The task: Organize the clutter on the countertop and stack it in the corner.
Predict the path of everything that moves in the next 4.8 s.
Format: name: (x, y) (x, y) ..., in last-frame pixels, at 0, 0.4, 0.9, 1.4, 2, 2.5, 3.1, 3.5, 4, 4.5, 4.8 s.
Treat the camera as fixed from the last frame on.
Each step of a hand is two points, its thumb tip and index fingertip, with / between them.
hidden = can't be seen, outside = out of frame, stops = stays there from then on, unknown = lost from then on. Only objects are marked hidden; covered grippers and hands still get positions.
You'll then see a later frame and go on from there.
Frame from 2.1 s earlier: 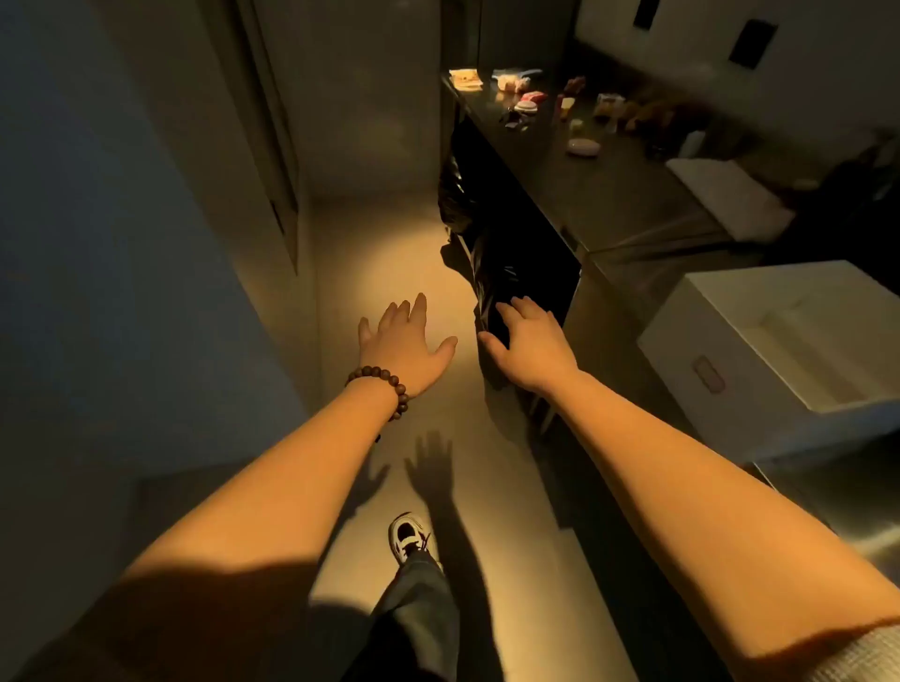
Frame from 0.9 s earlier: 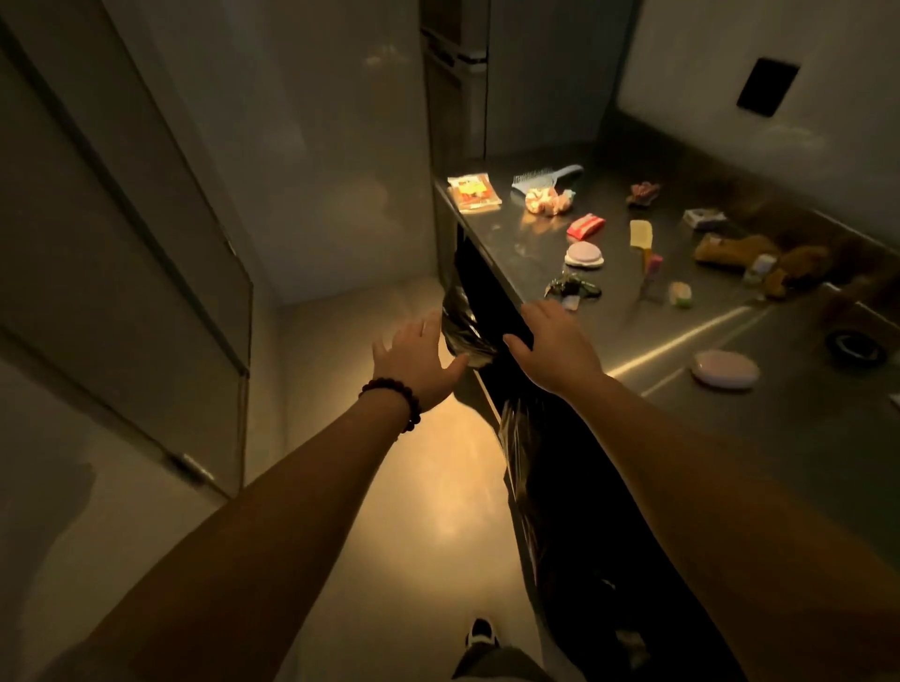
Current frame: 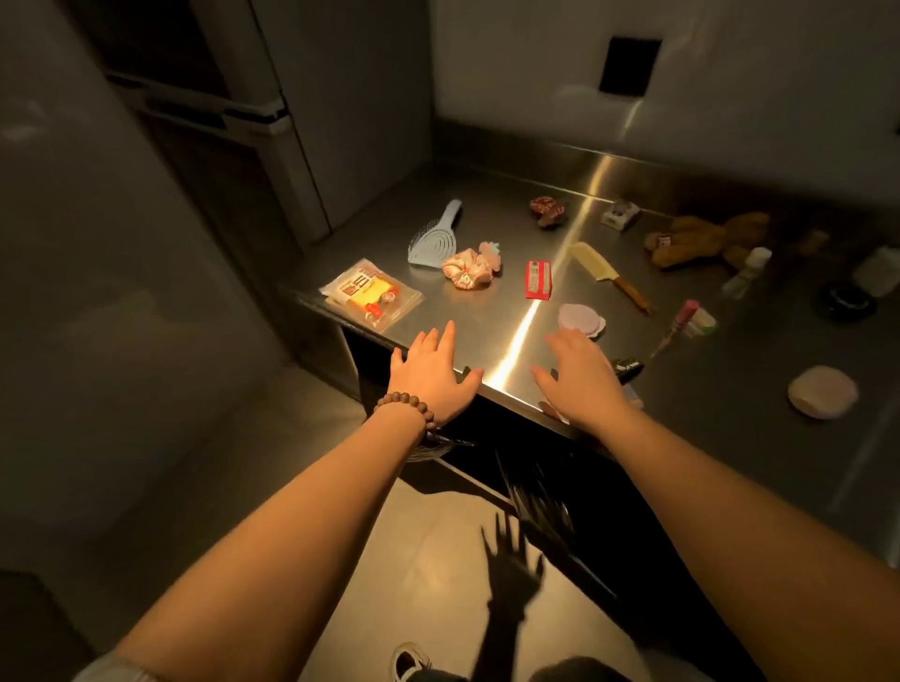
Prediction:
pale pink scrunchie: (471, 266) (471, 266) (471, 266) (496, 263) (572, 206) (607, 189) (590, 189) (604, 201) stops
small red packet: (537, 278) (537, 278) (537, 278) (536, 275) (616, 241) (653, 219) (653, 220) (653, 220) (656, 211) (653, 219) (653, 219)
red patterned scrunchie: (547, 211) (547, 211) (547, 211) (547, 211) (547, 211) (547, 211) (547, 211) (573, 200) (577, 194) stops
small white printed pack: (620, 214) (620, 214) (620, 214) (620, 214) (620, 214) (620, 214) (620, 214) (631, 210) (635, 200) (634, 211) (634, 211)
left hand: (479, 363)/(452, 317) (474, 331)/(459, 287) (486, 268)/(478, 231) (493, 280)/(505, 242) (564, 216)/(579, 186) (605, 195)/(614, 172) (583, 208)/(571, 177) (594, 214)/(596, 184) (595, 204)/(595, 178) (518, 215)/(508, 189) (444, 226)/(417, 200)
right hand: (535, 363)/(547, 335) (521, 340)/(540, 316) (525, 281)/(543, 263) (513, 281)/(532, 253) (608, 237)/(623, 219) (645, 209)/(653, 210) (601, 217)/(623, 194) (602, 223)/(621, 212) (606, 217)/(631, 196) (530, 217)/(548, 197) (454, 234)/(466, 210)

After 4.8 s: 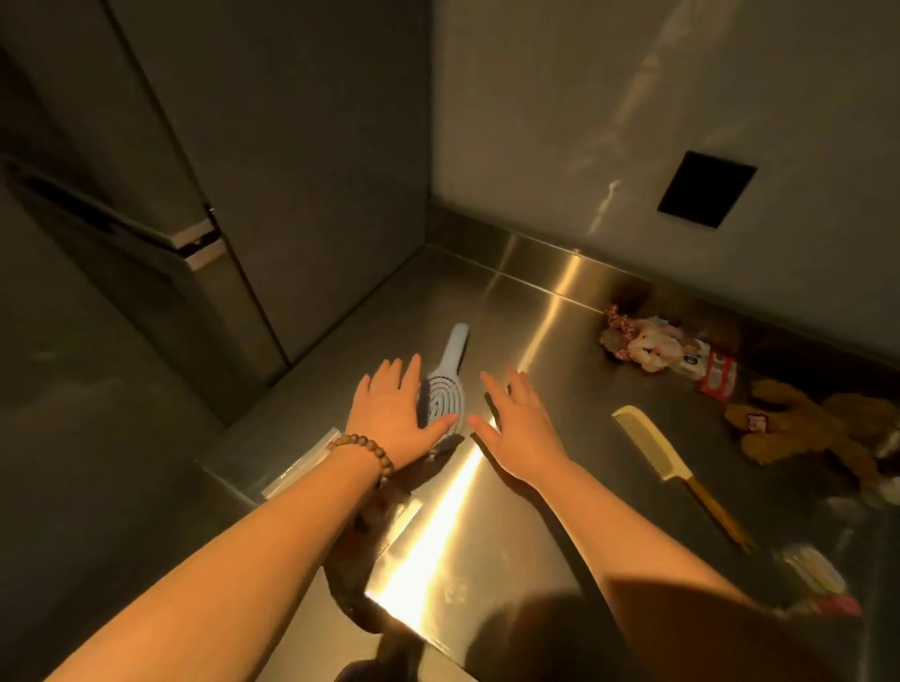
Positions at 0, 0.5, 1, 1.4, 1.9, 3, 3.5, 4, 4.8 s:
yellow snack packet: (316, 467) (368, 501) (421, 422) (450, 411) (536, 383) (565, 376) (680, 347) (687, 347) (689, 349)
light blue hairbrush: (443, 391) (439, 395) (555, 407) (562, 405) (634, 382) (669, 390) stops
left hand: (457, 410)/(415, 351) (391, 523)/(341, 435) (474, 440)/(422, 371) (488, 457)/(455, 379) (560, 426)/(549, 355) (552, 401)/(545, 352) (670, 365)/(673, 314) (695, 365)/(694, 331) (675, 645)/(696, 539)
right hand: (469, 412)/(485, 368) (402, 437)/(405, 401) (527, 443)/(538, 401) (532, 438)/(567, 389) (651, 427)/(657, 364) (570, 402)/(585, 360) (687, 374)/(698, 330) (695, 369)/(702, 340) (720, 634)/(737, 551)

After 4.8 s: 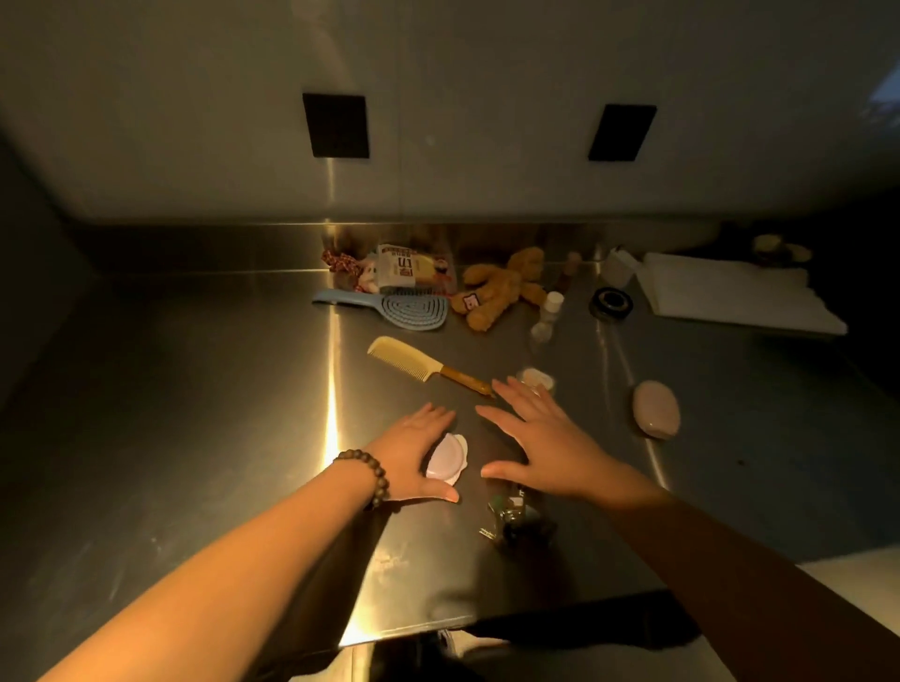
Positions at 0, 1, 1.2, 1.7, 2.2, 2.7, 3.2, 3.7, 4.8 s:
yellow comb with wooden handle: (426, 367) (426, 367) (426, 367) (426, 367) (426, 367) (426, 367) (426, 367) (426, 367) (425, 347)
round lilac compact: (446, 458) (449, 472) (443, 464) (439, 369) (461, 264) (469, 283) (470, 274) stops
keys with pink keychain: (513, 518) (497, 527) (489, 514) (493, 428) (492, 250) (492, 275) (495, 266) stops
pink oval case: (655, 409) (655, 409) (655, 409) (655, 409) (655, 409) (655, 409) (655, 409) (650, 406) (495, 326)
left hand: (464, 494)/(455, 409) (467, 503)/(452, 434) (462, 494)/(445, 426) (456, 391)/(434, 334) (479, 276)/(455, 232) (483, 287)/(463, 253) (498, 300)/(480, 260) (518, 406)/(466, 345) (467, 368)/(400, 327)
right hand: (482, 465)/(476, 400) (471, 535)/(480, 476) (478, 500)/(483, 483) (480, 365)/(480, 364) (482, 226)/(485, 225) (480, 269)/(476, 255) (526, 274)/(529, 245) (611, 421)/(642, 384) (460, 345)/(473, 313)

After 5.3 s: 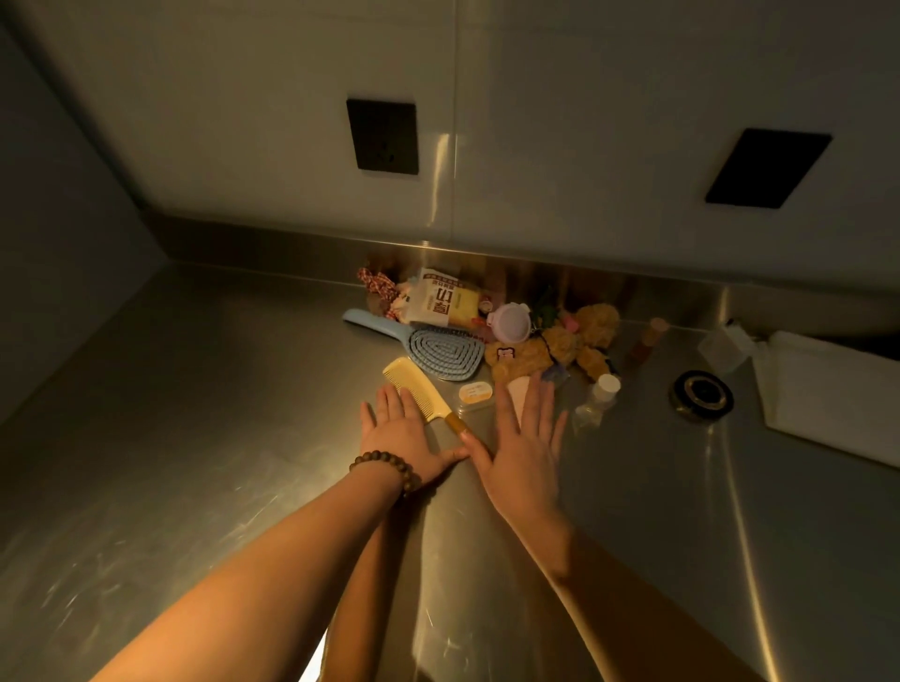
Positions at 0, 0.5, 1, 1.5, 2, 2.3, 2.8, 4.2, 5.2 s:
yellow comb with wooden handle: (433, 402) (424, 397) (399, 387) (418, 333) (401, 336) stops
pink oval case: (523, 398) (526, 405) (526, 405) (526, 405) (526, 405) (526, 405) (526, 405) (526, 405) (521, 373)
clear bottle with white cap: (596, 402) (596, 402) (596, 402) (596, 402) (596, 402) (596, 402) (596, 402) (573, 364) (570, 376)
round black tin: (700, 395) (700, 395) (700, 395) (700, 395) (700, 395) (699, 393) (698, 389) (589, 361) hidden
white charger plug: (726, 347) (726, 347) (726, 347) (726, 347) (726, 347) (726, 347) (726, 347) (615, 311) (627, 316)
small pinkish cosmetic tube: (647, 342) (647, 342) (647, 342) (647, 342) (647, 342) (647, 342) (647, 342) (606, 321) (613, 312)
brown teddy bear: (557, 347) (557, 347) (557, 347) (557, 347) (557, 347) (557, 347) (557, 347) (557, 347) (550, 327)
left hand: (473, 444)/(403, 382) (436, 421)/(390, 370) (410, 402)/(381, 351) (422, 341)/(399, 304) (460, 341)/(429, 298) (591, 383)/(538, 305) (666, 412)/(588, 337) (594, 370)/(548, 329) (577, 388)/(503, 348)
right hand: (465, 428)/(503, 376) (439, 463)/(452, 407) (433, 426)/(413, 386) (457, 359)/(436, 326) (469, 329)/(476, 287) (634, 339)/(670, 294) (688, 394)/(766, 335) (577, 349)/(615, 298) (562, 353)/(616, 325)

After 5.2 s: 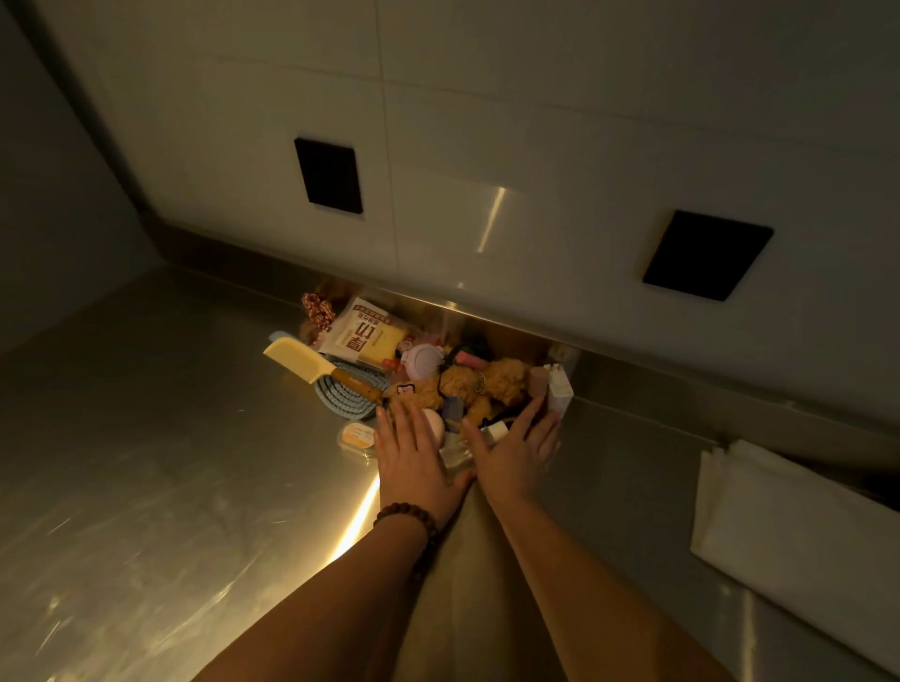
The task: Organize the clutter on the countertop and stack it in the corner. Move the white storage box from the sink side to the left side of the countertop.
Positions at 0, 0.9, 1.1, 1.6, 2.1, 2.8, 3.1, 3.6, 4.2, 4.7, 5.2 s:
left hand: (476, 458)/(408, 400) (457, 514)/(421, 444) (443, 574)/(412, 487) outside unknown
right hand: (469, 416)/(543, 398) (484, 512)/(519, 458) (489, 589)/(528, 531) outside unknown

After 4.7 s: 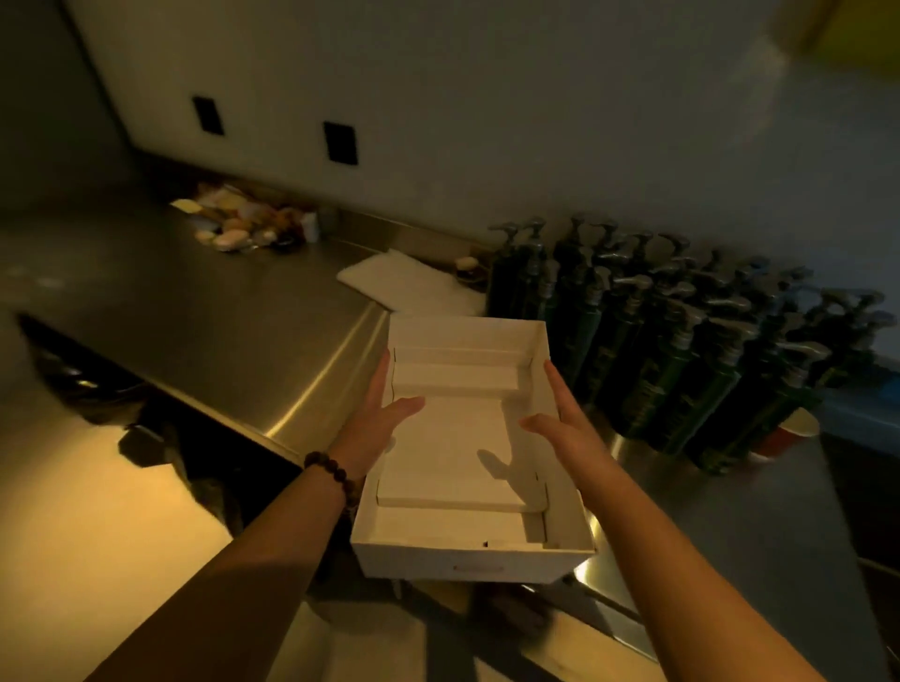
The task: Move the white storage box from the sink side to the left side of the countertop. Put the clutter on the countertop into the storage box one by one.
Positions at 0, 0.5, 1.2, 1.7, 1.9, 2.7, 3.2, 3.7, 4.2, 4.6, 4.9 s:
white storage box: (471, 450) (201, 390) (60, 288) (78, 218) (78, 211) (64, 199) (53, 191) (45, 189) stops
yellow comb with wooden handle: (191, 208) (191, 208) (191, 208) (191, 208) (191, 208) (191, 208) (191, 208) (191, 208) (191, 208) (192, 205) (171, 173)
left hand: (423, 393)/(392, 342) (130, 361)/(86, 322) outside (39, 192)/(11, 169) (39, 184)/(15, 164) (36, 177)/(20, 157) (31, 178)/(15, 152) (120, 177)/(113, 149) (189, 210)/(188, 187) (195, 216)/(192, 189) (177, 188)/(175, 161)
right hand: (519, 413)/(547, 354) (224, 348)/(244, 292) (86, 255)/(111, 216) (98, 196)/(105, 166) (100, 191)/(110, 163) (90, 187)/(106, 162) (84, 184)/(108, 166) (134, 190)/(156, 177) (196, 214)/(207, 198) (208, 209)/(211, 204) (186, 180)/(188, 174)

